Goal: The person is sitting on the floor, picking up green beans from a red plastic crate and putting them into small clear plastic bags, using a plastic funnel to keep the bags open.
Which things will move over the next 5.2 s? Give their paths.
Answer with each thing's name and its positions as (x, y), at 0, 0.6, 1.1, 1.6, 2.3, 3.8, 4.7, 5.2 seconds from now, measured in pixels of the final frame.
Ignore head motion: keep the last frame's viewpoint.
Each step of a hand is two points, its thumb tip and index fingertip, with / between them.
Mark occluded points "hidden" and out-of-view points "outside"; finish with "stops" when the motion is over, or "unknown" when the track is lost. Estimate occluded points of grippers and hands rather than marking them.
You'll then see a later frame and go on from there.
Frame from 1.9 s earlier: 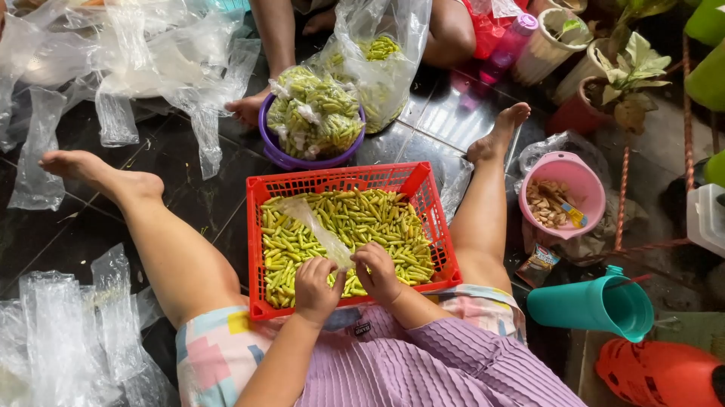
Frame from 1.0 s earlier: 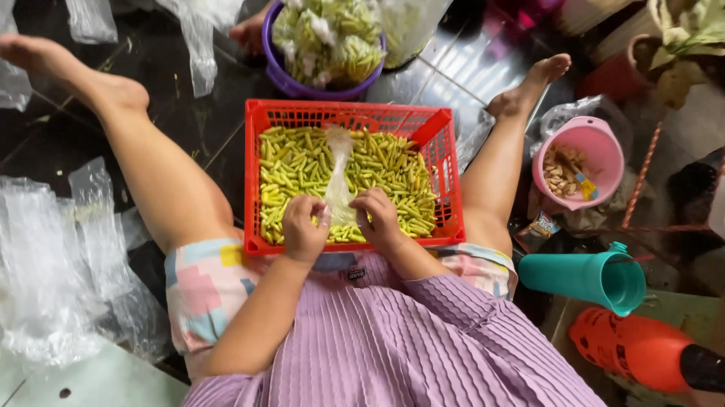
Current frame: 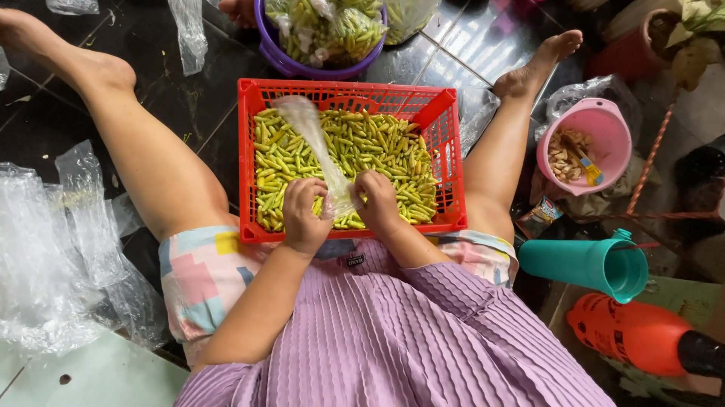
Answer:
small clear plastic bag: (322, 157) (315, 159) (323, 171) (333, 174) (318, 163) (312, 158) (315, 162) (312, 155)
left hand: (326, 193)/(325, 195) (351, 213)/(341, 210) (350, 201)/(332, 184) (324, 197)/(321, 195) (307, 188)/(310, 169) (299, 181)/(300, 164) (299, 183)/(303, 165) (310, 183)/(300, 166)
right hand: (572, 29)/(576, 50) (562, 23)/(576, 49) (353, 189)/(358, 184) (346, 192)/(359, 184) (366, 201)/(367, 155) (355, 212)/(357, 169) (357, 210)/(357, 175) (355, 218)/(357, 185)

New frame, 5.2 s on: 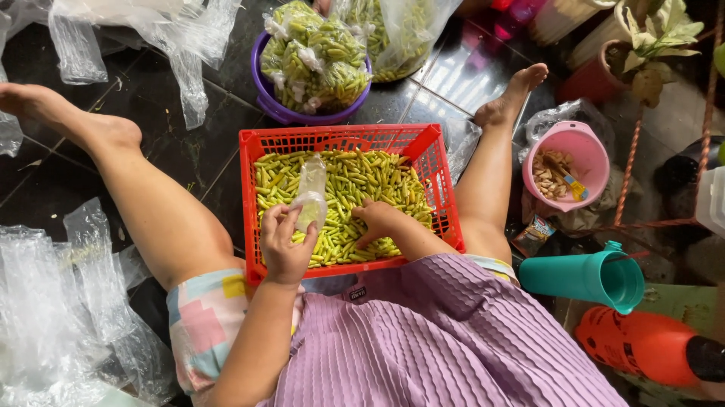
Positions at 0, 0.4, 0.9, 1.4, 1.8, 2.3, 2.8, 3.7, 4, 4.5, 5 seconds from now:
small clear plastic bag: (310, 194) (315, 201) (314, 207) (335, 208) (347, 211) (343, 211) (336, 205) (313, 204) (315, 203) stops
handful of green beans: hidden hidden hidden (379, 179) (366, 183) (357, 188) hidden hidden hidden hidden hidden
left hand: (310, 221)/(299, 206) (303, 224)/(300, 217) (306, 231)/(297, 216) (326, 224)/(323, 205) (342, 226)/(338, 208) (335, 227)/(332, 210) (327, 222)/(326, 202) (305, 218)/(303, 198) stops
right hand: (355, 250)/(354, 218) (358, 248)/(352, 222) (360, 224)/(350, 211) (382, 172)/(374, 160) (364, 185)/(364, 166) (367, 196)/(363, 203) (374, 172)/(361, 176) (373, 193)/(377, 178) (383, 172)/(399, 155) (371, 176)/(392, 158) (360, 185)/(380, 164)

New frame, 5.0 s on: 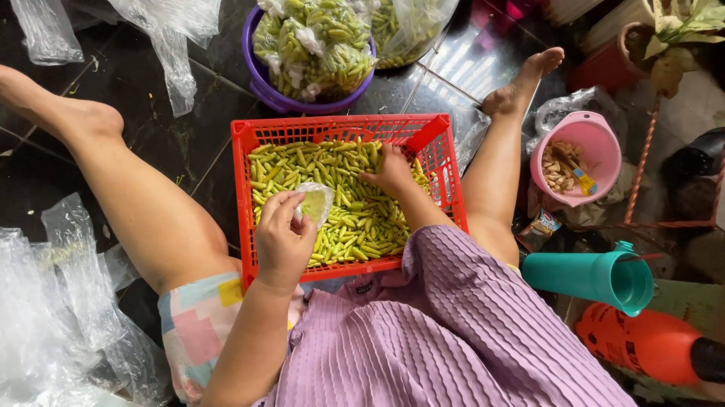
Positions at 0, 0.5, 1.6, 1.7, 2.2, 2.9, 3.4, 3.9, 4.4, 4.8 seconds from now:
small clear plastic bag: (314, 203) (323, 206) (330, 203) (331, 203) (329, 203) (314, 201) (319, 203) stops
handful of green beans: hidden hidden (370, 169) (363, 173) (352, 175) hidden hidden hidden hidden hidden
left hand: (303, 219)/(302, 197) (314, 222)/(311, 199) (319, 218)/(317, 199) (319, 218)/(316, 198) (320, 218)/(316, 197) (303, 216)/(301, 194) (308, 219)/(306, 196) stops
right hand: (358, 179)/(379, 156) (353, 188)/(363, 160) (373, 152)/(368, 150) (368, 155)/(364, 152) (359, 165)/(366, 160) (365, 137)/(369, 128) (341, 180)/(362, 145) (338, 187)/(357, 154) (337, 186)/(355, 156) (339, 187)/(352, 161)

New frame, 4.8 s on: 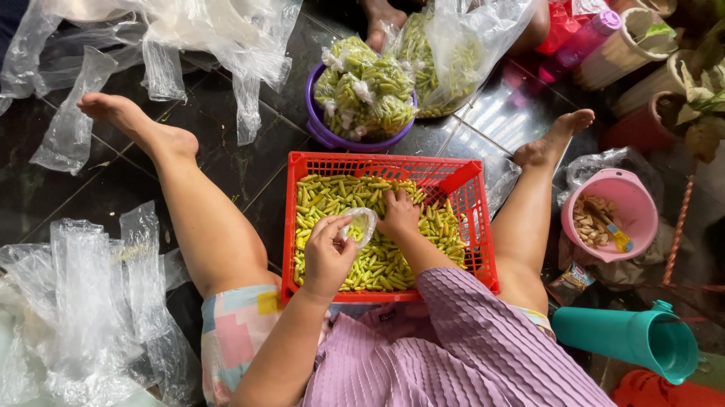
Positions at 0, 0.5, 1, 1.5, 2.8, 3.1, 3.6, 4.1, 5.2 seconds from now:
right hand: (372, 219)/(387, 196) (374, 217)/(385, 196) (378, 216)/(387, 201) (392, 194)/(396, 185) (403, 175)/(398, 170) (376, 214)/(397, 183) (365, 217)/(385, 193) (364, 218)/(384, 198) (359, 240)/(371, 214)

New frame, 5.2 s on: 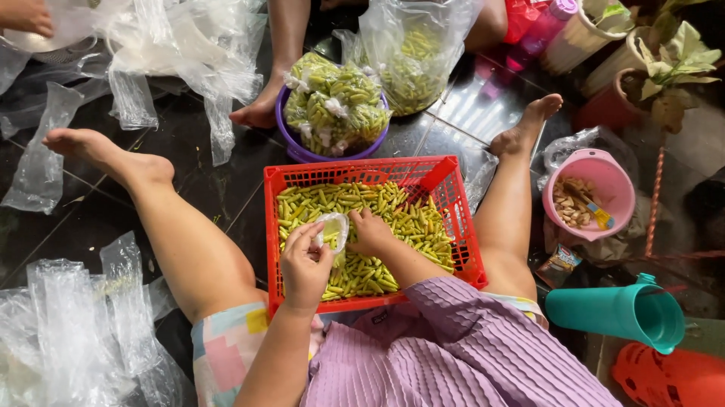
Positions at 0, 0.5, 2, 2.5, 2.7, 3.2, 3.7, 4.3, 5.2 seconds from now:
small clear plastic bag: (332, 233) (334, 234) (335, 231) (335, 232) (334, 232) (335, 232) (333, 232) (337, 243) (342, 245)
handful of green beans: hidden hidden (359, 210) (356, 210) (353, 211) (340, 221) hidden hidden hidden
left hand: (322, 247)/(320, 224) (324, 247)/(321, 224) (328, 244)/(321, 221) (329, 244)/(323, 221) (329, 244)/(323, 221) (329, 246)/(322, 222) (325, 245)/(321, 223) (319, 237)/(321, 226) (312, 212)/(332, 195)
right hand: (343, 248)/(352, 220) (343, 248)/(347, 221) (360, 199)/(356, 188) (369, 195)/(358, 186) (376, 200)/(360, 185) (383, 222)/(356, 197) (347, 206)/(348, 185) (349, 221)/(346, 214) (360, 219)/(363, 210)

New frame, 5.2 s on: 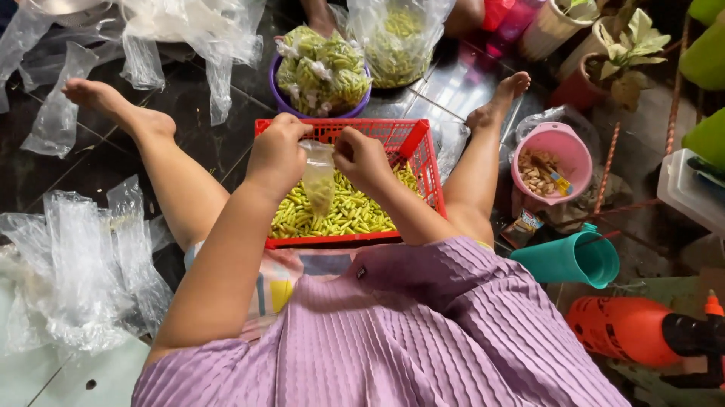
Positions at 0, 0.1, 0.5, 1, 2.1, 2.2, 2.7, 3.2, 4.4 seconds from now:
small clear plastic bag: (318, 177) (319, 179) (325, 177) (325, 181) (330, 174) (328, 178) (332, 166) (349, 151) (345, 159)
left hand: (293, 145)/(311, 132) (293, 149)/(309, 138) (302, 159)/(317, 150) (321, 181)/(313, 169) (315, 176)/(307, 178) (315, 172)/(306, 173) (326, 164)/(316, 139) (318, 178)/(302, 154) (343, 206)/(342, 223)
right hand: (335, 155)/(337, 148) (339, 154)/(341, 147) (351, 149)/(355, 136) (342, 166)/(351, 164) (343, 141)/(347, 132) (341, 150)/(347, 133) (316, 150)/(313, 146) (340, 138)/(339, 125) (315, 220)/(281, 221)

